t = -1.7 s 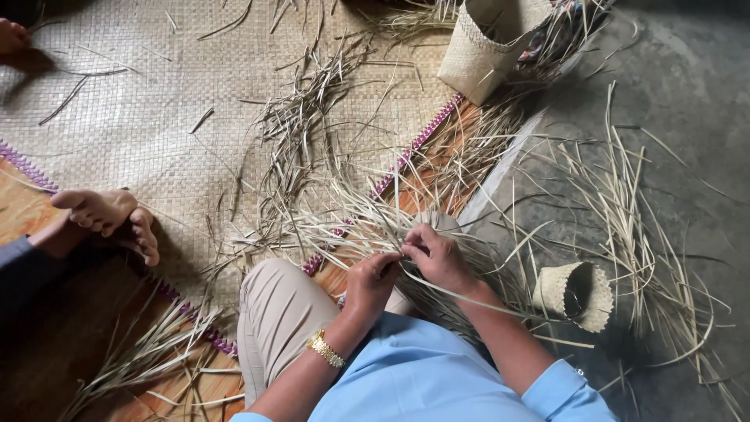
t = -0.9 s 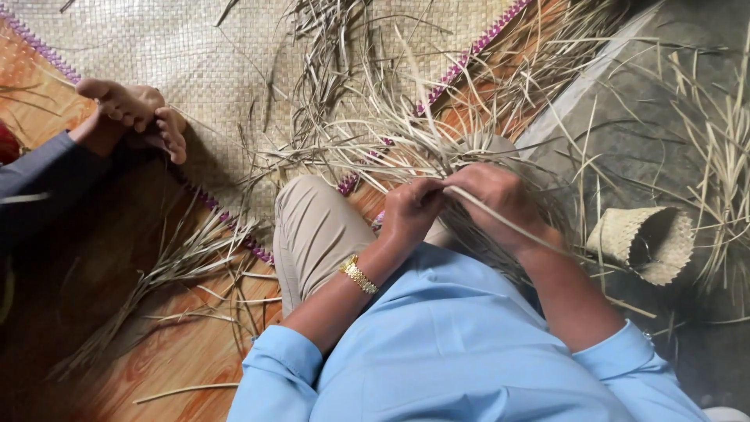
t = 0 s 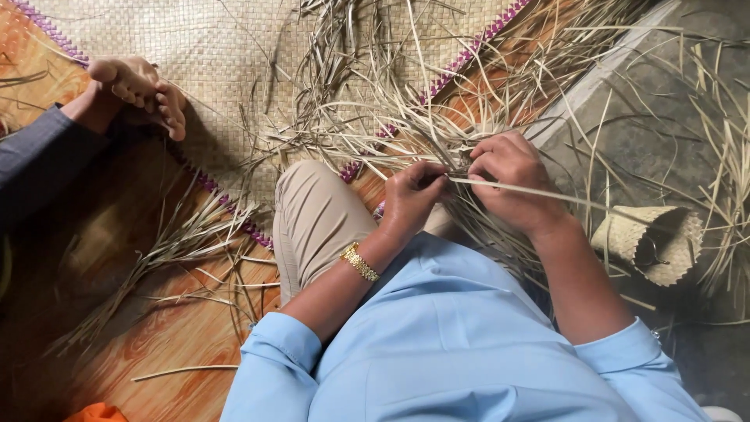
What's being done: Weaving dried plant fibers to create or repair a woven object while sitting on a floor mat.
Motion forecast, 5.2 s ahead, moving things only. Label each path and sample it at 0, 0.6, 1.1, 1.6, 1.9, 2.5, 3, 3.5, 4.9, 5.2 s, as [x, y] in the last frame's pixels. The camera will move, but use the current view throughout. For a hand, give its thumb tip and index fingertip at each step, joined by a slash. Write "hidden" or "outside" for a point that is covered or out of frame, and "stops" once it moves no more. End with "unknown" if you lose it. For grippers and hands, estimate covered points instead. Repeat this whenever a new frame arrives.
right hand: [467, 174]/[471, 171] [461, 169]/[460, 163] [460, 175]/[465, 168] [457, 189]/[451, 186] [455, 188]/[454, 190] [476, 188]/[476, 195] [477, 166]/[472, 156] [465, 171]/[469, 164] [466, 178]/[472, 176] [465, 184]/[469, 193]

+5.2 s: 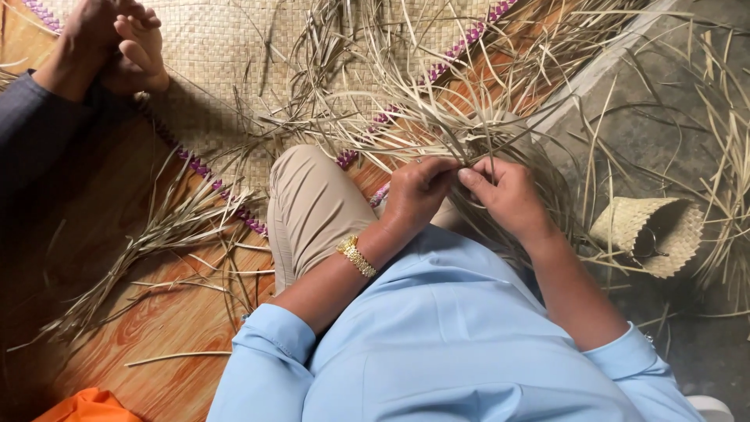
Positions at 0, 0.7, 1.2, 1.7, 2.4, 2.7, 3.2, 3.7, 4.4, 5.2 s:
left hand: [453, 175]/[457, 164] [451, 172]/[447, 167] [452, 172]/[446, 165] [451, 173]/[440, 177] [449, 168]/[447, 167] [446, 164]/[446, 160] [448, 162]/[444, 161] [452, 161]/[449, 157] [441, 164]/[442, 159] [451, 161]/[443, 166]
right hand: [464, 177]/[468, 186] [461, 174]/[461, 167] [455, 156]/[462, 149] [441, 163]/[450, 154] [454, 191]/[463, 185] [475, 179]/[485, 162] [455, 144]/[470, 138] [464, 174]/[466, 191] [454, 149]/[445, 120] [443, 144]/[447, 142]

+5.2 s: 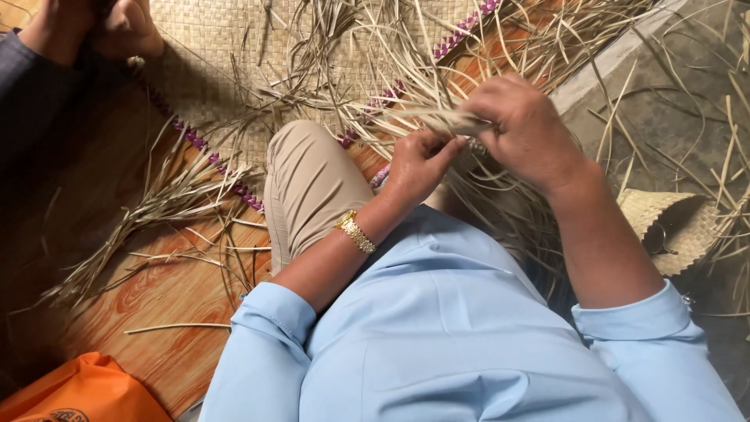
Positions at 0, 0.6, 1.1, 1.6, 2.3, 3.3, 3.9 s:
unfinished straw weaving with loose strands: [469, 138] [460, 134] [460, 135] [461, 137] [454, 142] [461, 146] [466, 146]
left hand: [466, 146]/[456, 151] [456, 136]/[446, 149] [458, 138]/[453, 154] [465, 146]/[455, 148] [464, 169]/[453, 163] stops
right hand: [459, 128]/[463, 125] [473, 149]/[481, 141] [469, 151]/[485, 151] [460, 128]/[466, 124] [429, 96]/[422, 93] [441, 120]/[447, 117] [452, 126]/[455, 122]

